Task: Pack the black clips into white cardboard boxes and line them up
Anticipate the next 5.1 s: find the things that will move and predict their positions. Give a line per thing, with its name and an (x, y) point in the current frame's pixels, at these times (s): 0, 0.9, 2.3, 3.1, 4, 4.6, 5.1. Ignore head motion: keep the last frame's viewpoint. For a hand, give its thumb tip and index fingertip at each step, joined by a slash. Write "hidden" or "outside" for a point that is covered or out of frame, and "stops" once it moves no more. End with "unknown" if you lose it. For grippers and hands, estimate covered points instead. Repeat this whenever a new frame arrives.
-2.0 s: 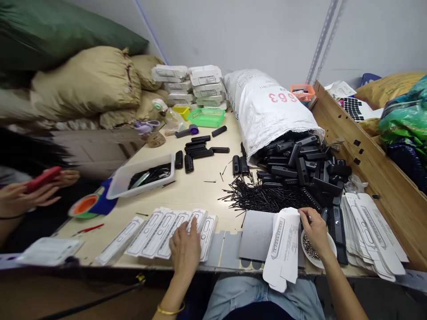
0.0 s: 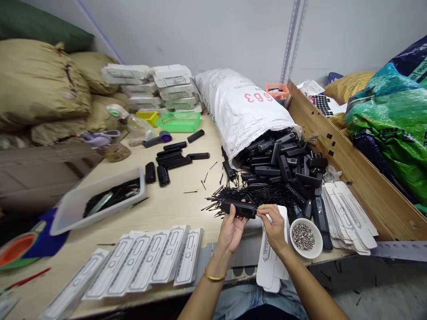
white cardboard box: (268, 253) (261, 231) (255, 230) (236, 220) (243, 209) (245, 209) (245, 222)
black plastic clip: (239, 209) (244, 198) (244, 198) (247, 207) (244, 211) hidden hidden
left hand: (234, 203)/(238, 197) (267, 216)/(271, 210) (254, 220)/(244, 200) (243, 221)/(240, 204) (248, 214)/(241, 195) (248, 214)/(241, 194) unknown
right hand: (259, 213)/(257, 214) (275, 203)/(279, 207) (268, 203)/(264, 204) (251, 205)/(245, 198) (250, 202)/(249, 194) (254, 208)/(247, 210) (247, 218)/(244, 218)

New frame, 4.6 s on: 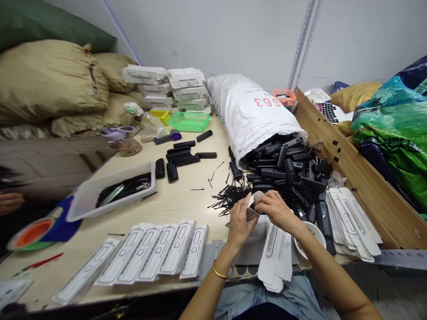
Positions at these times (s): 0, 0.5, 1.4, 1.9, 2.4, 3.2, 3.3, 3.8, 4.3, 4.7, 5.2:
white cardboard box: (253, 208) (253, 220) (193, 248) stops
white cardboard box: (274, 252) (274, 252) (274, 252) (274, 252) (274, 252) (274, 252) (274, 252) (274, 252) (274, 252) (274, 244) (269, 242)
black plastic clip: hidden hidden hidden hidden (253, 199) (253, 207) (253, 207) (247, 208) (246, 210) (221, 224) (244, 191)
right hand: (262, 207)/(255, 208) (254, 217)/(251, 216) (302, 228)/(300, 230) (304, 235)/(302, 236) (312, 231)/(307, 232) (271, 210)/(270, 209) (270, 210)/(268, 208) (268, 211)/(264, 213) (270, 216)/(266, 215) (282, 215)/(279, 210) (289, 223)/(290, 220)

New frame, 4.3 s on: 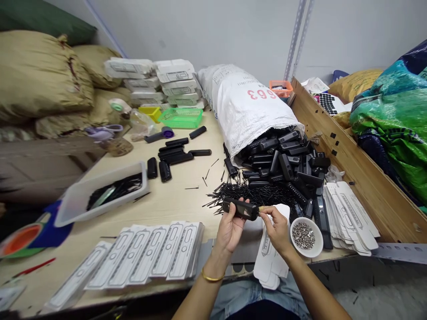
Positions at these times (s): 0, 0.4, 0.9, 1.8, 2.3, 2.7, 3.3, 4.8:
white cardboard box: (266, 249) (269, 243) (266, 239) (266, 243) (262, 244) (259, 229) (237, 210) (248, 209)
black plastic clip: (240, 209) (212, 226) (239, 189) (242, 193) (242, 193) (242, 193) (256, 193) (246, 212)
left hand: (234, 205)/(237, 199) (229, 217)/(224, 208) (247, 191)/(234, 182) (266, 211)/(261, 203) (266, 213)/(248, 197) (261, 235)/(255, 206) (240, 218)/(235, 203) (252, 220)/(245, 200)
right hand: (264, 215)/(261, 213) (277, 213)/(274, 207) (286, 219)/(287, 216) (269, 203)/(268, 211) (266, 200)/(263, 205) (266, 198)/(262, 199) (264, 194)/(260, 192) (256, 200)/(258, 187)

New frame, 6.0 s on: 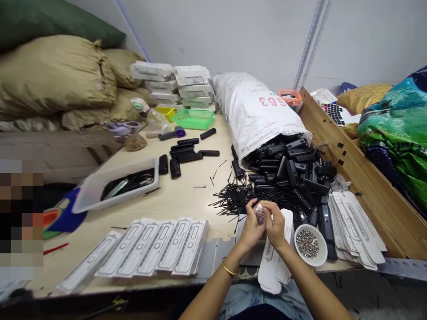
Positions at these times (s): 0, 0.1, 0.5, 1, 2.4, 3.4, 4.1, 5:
white cardboard box: (260, 214) (260, 213) (201, 221) (170, 244) stops
white cardboard box: (271, 255) (271, 255) (271, 255) (271, 255) (271, 255) (269, 244) (266, 236) (259, 245)
black plastic clip: hidden hidden hidden (258, 177) (249, 205) (245, 196) (250, 184) (250, 184)
left hand: (268, 219)/(256, 200) (268, 220)/(258, 201) (213, 219)/(201, 213) (265, 189)/(267, 186) (250, 201)/(251, 198) (253, 204)/(247, 197) (273, 213)/(273, 203) (268, 213)/(251, 199)
right hand: (266, 211)/(262, 207) (264, 215)/(258, 212) (294, 214)/(287, 209) (306, 234)/(303, 238) (271, 213)/(272, 213) (286, 232)/(285, 220) (283, 202)/(285, 202) (271, 203)/(265, 206)

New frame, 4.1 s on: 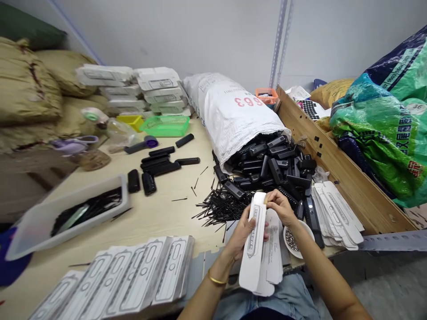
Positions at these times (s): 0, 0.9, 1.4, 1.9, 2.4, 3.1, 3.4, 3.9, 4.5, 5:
white cardboard box: (253, 242) (247, 252) (246, 250) (218, 223) (229, 218) (236, 214) (242, 218) (238, 220) (239, 226) (150, 264)
black plastic clip: (234, 189) (234, 189) (234, 189) (231, 189) (236, 212) (236, 219) hidden hidden hidden hidden
left hand: (257, 217)/(257, 206) (253, 217)/(236, 205) (245, 214)/(232, 203) (228, 223)/(214, 212) (230, 228)/(228, 209) (246, 222)/(231, 201) (248, 226)/(243, 212) (250, 225)/(237, 209) (250, 225)/(240, 212) (166, 237)/(158, 226)
right hand: (266, 204)/(269, 203) (255, 207)/(250, 210) (253, 212)/(251, 211) (237, 197)/(235, 191) (241, 203)/(239, 209) (249, 200)/(248, 194) (243, 209)/(244, 196) (245, 224)/(239, 219) (245, 231)/(240, 221) (293, 228)/(290, 228)

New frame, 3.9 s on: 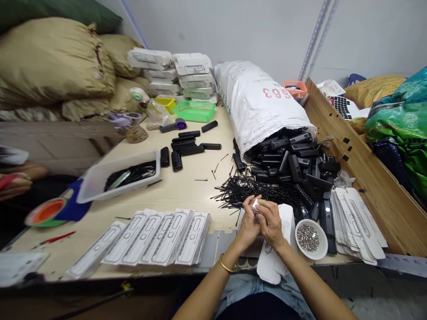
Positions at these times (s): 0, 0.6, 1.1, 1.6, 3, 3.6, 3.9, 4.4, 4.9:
white cardboard box: (256, 208) (257, 213) (178, 228) stops
white cardboard box: (270, 252) (270, 252) (270, 252) (270, 252) (270, 252) (270, 252) (270, 252) (270, 252) (273, 241)
black plastic clip: hidden hidden hidden (267, 175) (256, 202) (254, 205) (255, 203) (253, 205) (254, 217)
left hand: (265, 215)/(254, 198) (265, 215)/(256, 201) (189, 210)/(183, 199) (268, 182)/(269, 176) (254, 198)/(259, 194) (256, 201)/(253, 197) (254, 198)/(254, 196) (255, 204)/(249, 197) (258, 218)/(254, 211)
right hand: (261, 212)/(256, 207) (260, 220)/(256, 209) (305, 227)/(302, 227) (306, 225)/(304, 225) (278, 212)/(275, 213) (276, 215)/(272, 218) (276, 214)/(274, 213) (273, 216)/(270, 215) (287, 213)/(284, 212)

